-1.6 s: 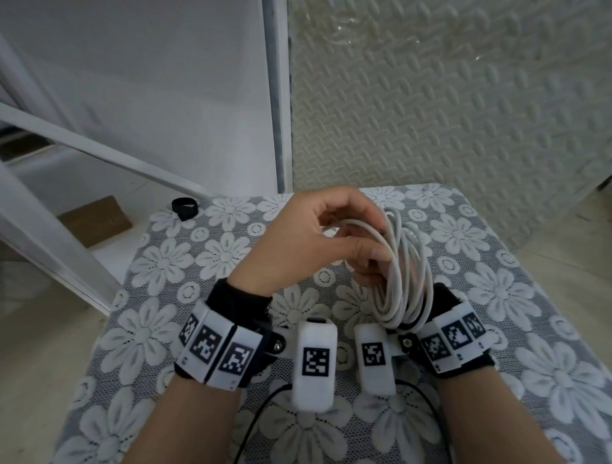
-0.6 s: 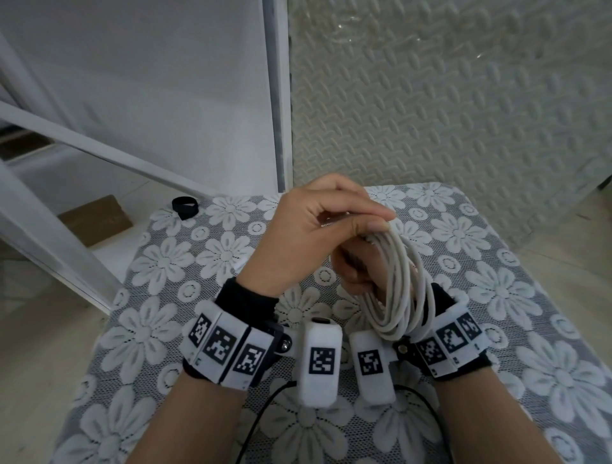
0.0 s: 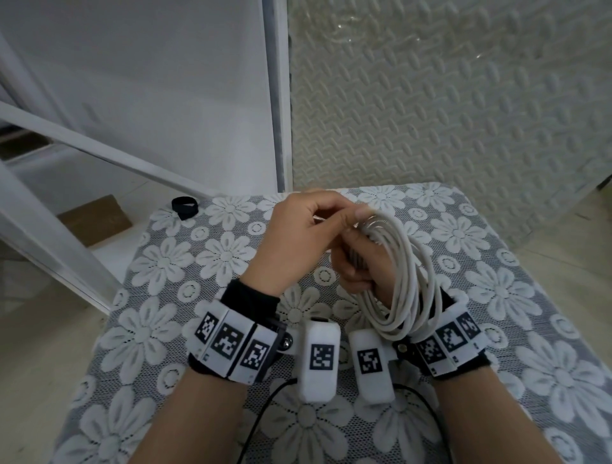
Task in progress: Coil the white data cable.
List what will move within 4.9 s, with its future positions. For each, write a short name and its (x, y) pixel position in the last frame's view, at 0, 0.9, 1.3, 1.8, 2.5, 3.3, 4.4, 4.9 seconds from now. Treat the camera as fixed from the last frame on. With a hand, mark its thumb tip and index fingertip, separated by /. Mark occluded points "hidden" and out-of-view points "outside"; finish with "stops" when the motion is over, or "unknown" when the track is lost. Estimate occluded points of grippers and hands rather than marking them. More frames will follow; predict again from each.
white data cable: (402, 276) (431, 254) (438, 253) (438, 253) (440, 251) (432, 250) (303, 232) (358, 244)
black velcro cable tie: (185, 208) (185, 208) (185, 208) (185, 208) (185, 208) (185, 208) (162, 202) (210, 176)
left hand: (369, 206)/(369, 214) (357, 217)/(360, 206) (346, 220)/(359, 213) (358, 246)/(362, 255) (384, 289)/(382, 272) (238, 223)/(229, 209) (202, 204)/(197, 203) (229, 190)/(238, 186)
right hand: (336, 218)/(320, 240) (395, 186)/(362, 205) (415, 187)/(387, 194) (419, 193)/(410, 216) (425, 191)/(411, 220) (410, 198)/(399, 224) (280, 188)/(266, 213) (321, 194)/(306, 215)

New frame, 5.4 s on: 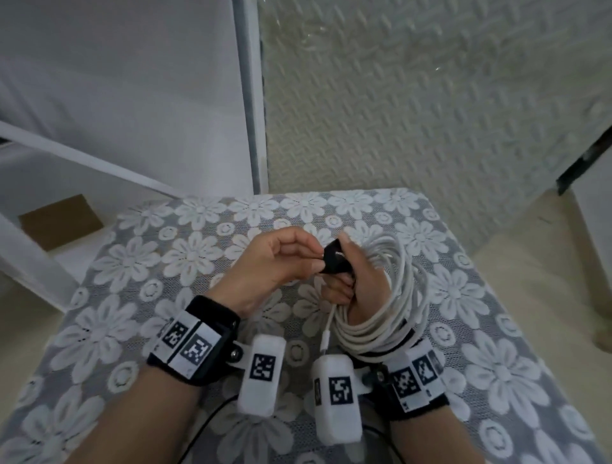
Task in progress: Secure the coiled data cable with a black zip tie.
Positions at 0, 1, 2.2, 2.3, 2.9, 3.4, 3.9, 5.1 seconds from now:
white data cable: (387, 297) (372, 289) (380, 276) (374, 282) (375, 277) stops
black velcro cable tie: (335, 258) (308, 266) (262, 230) (274, 232) (287, 219) (286, 230) (286, 228) (274, 241)
left hand: (322, 269)/(321, 253) (324, 260)/(311, 236) (272, 229)/(271, 235) (279, 232)/(282, 229) (287, 227)/(297, 216) (283, 238)/(309, 235) (273, 233)/(296, 225) (292, 223)/(274, 180)
right hand: (343, 234)/(343, 270) (317, 240)/(314, 258) (345, 212)/(321, 217) (338, 218)/(311, 224) (338, 223)/(325, 245) (325, 222)/(299, 231) (329, 217)/(296, 231) (325, 219)/(297, 221)

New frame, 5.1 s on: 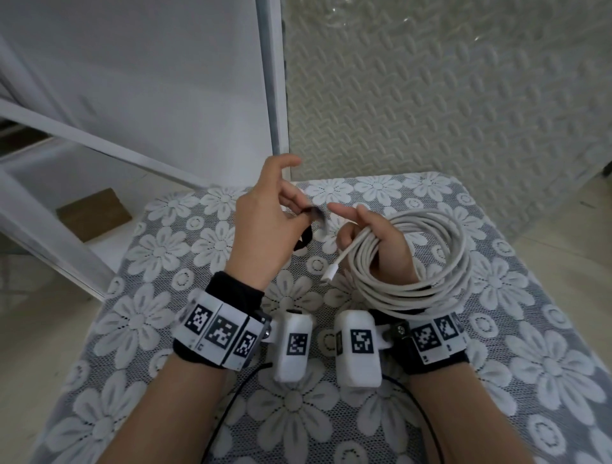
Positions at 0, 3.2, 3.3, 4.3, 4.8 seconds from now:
white data cable: (409, 262) (323, 218) (330, 222) (384, 231) (374, 239)
black velcro cable tie: (309, 227) hidden hidden (331, 216) (328, 222)
left hand: (322, 210)/(303, 164) (331, 219)/(339, 229) (332, 228)/(342, 232) (337, 223)/(360, 215) (327, 223)/(340, 206)
right hand: (356, 205)/(327, 207) (324, 225)/(320, 217) (327, 224)/(322, 210) unknown

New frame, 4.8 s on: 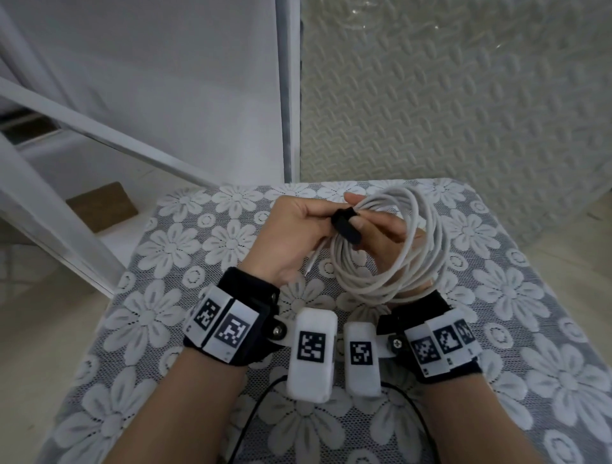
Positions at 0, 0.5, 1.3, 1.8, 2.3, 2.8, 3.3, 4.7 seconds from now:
white data cable: (392, 244) (397, 244) (401, 244) (395, 246) (391, 249) (398, 245) (405, 246) (388, 250)
black velcro cable tie: (345, 225) (337, 217) (331, 213) (326, 215) (329, 216) (339, 211) (343, 211) (324, 222)
left hand: (343, 226)/(358, 210) (349, 214)/(361, 207) (343, 210)/(349, 208) (343, 218)/(336, 207) (341, 216)/(335, 208) (340, 216)/(340, 204) (340, 208)/(345, 206) (336, 227)/(331, 216)
right hand: (356, 211)/(346, 195) (350, 223)/(353, 216) (357, 223)/(351, 201) (348, 226)/(349, 202) (342, 221)/(351, 207) (353, 219)/(356, 206) (357, 218)/(362, 207) (336, 229)/(349, 213)

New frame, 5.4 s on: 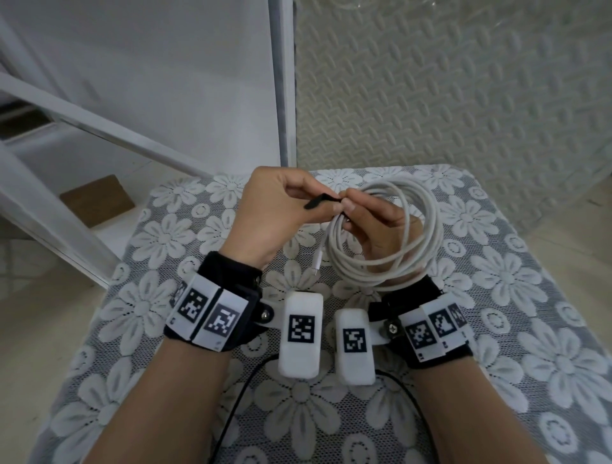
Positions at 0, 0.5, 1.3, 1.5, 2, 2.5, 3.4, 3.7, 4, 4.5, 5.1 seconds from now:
white data cable: (384, 233) (373, 231) (359, 224) (353, 222) (346, 225) (304, 191) (305, 201) (299, 206) (300, 210) (300, 212) (297, 206)
black velcro cable tie: (323, 201) (324, 206) (327, 202) (323, 212) (328, 207) (332, 201) (331, 202) (330, 204) (330, 214) stops
left hand: (343, 209)/(336, 196) (334, 212)/(328, 199) (342, 204)/(344, 196) (340, 216)/(335, 200) (346, 215)/(331, 204) (334, 214)/(343, 203) (358, 209)/(331, 205) (350, 215)/(329, 212) (330, 212)/(325, 211) (334, 225)/(328, 212) (335, 227)/(324, 208)
right hand: (340, 200)/(340, 197) (344, 207)/(341, 180) (356, 218)/(363, 219) (346, 220)/(362, 231) (338, 226)/(337, 215) (354, 202)/(348, 195) (345, 209)/(362, 203) (342, 211)/(344, 210) (331, 204)/(333, 219) (342, 217)/(341, 219) (348, 219)/(349, 223)

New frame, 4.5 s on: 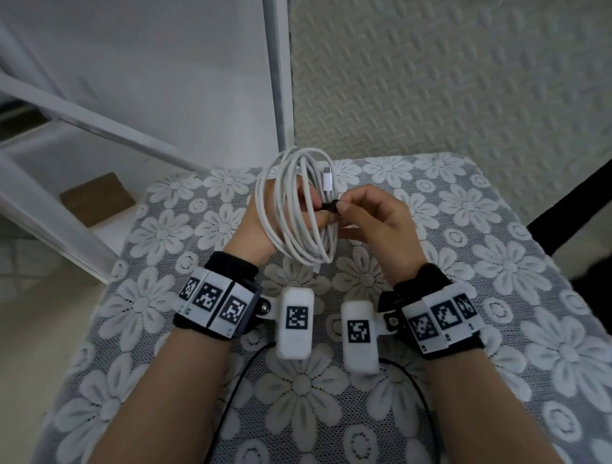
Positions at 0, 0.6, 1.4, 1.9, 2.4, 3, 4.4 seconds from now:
white data cable: (297, 205) (294, 198) (294, 185) (295, 184) (303, 216) (298, 221) (336, 252)
black velcro cable tie: (330, 206) (330, 208) (337, 198) (335, 197) (330, 206) (332, 209) (346, 226)
left hand: (332, 216)/(326, 204) (333, 219)/(322, 199) (328, 211)/(332, 191) (326, 209)/(329, 190) (335, 217)/(332, 201) (325, 208)/(328, 195) (307, 211)/(308, 209)
right hand: (340, 208)/(339, 210) (346, 210)/(347, 214) (354, 208)/(351, 207) (350, 204)/(336, 199) (342, 208)/(333, 208) (344, 209)/(333, 208) (375, 189)/(358, 199)

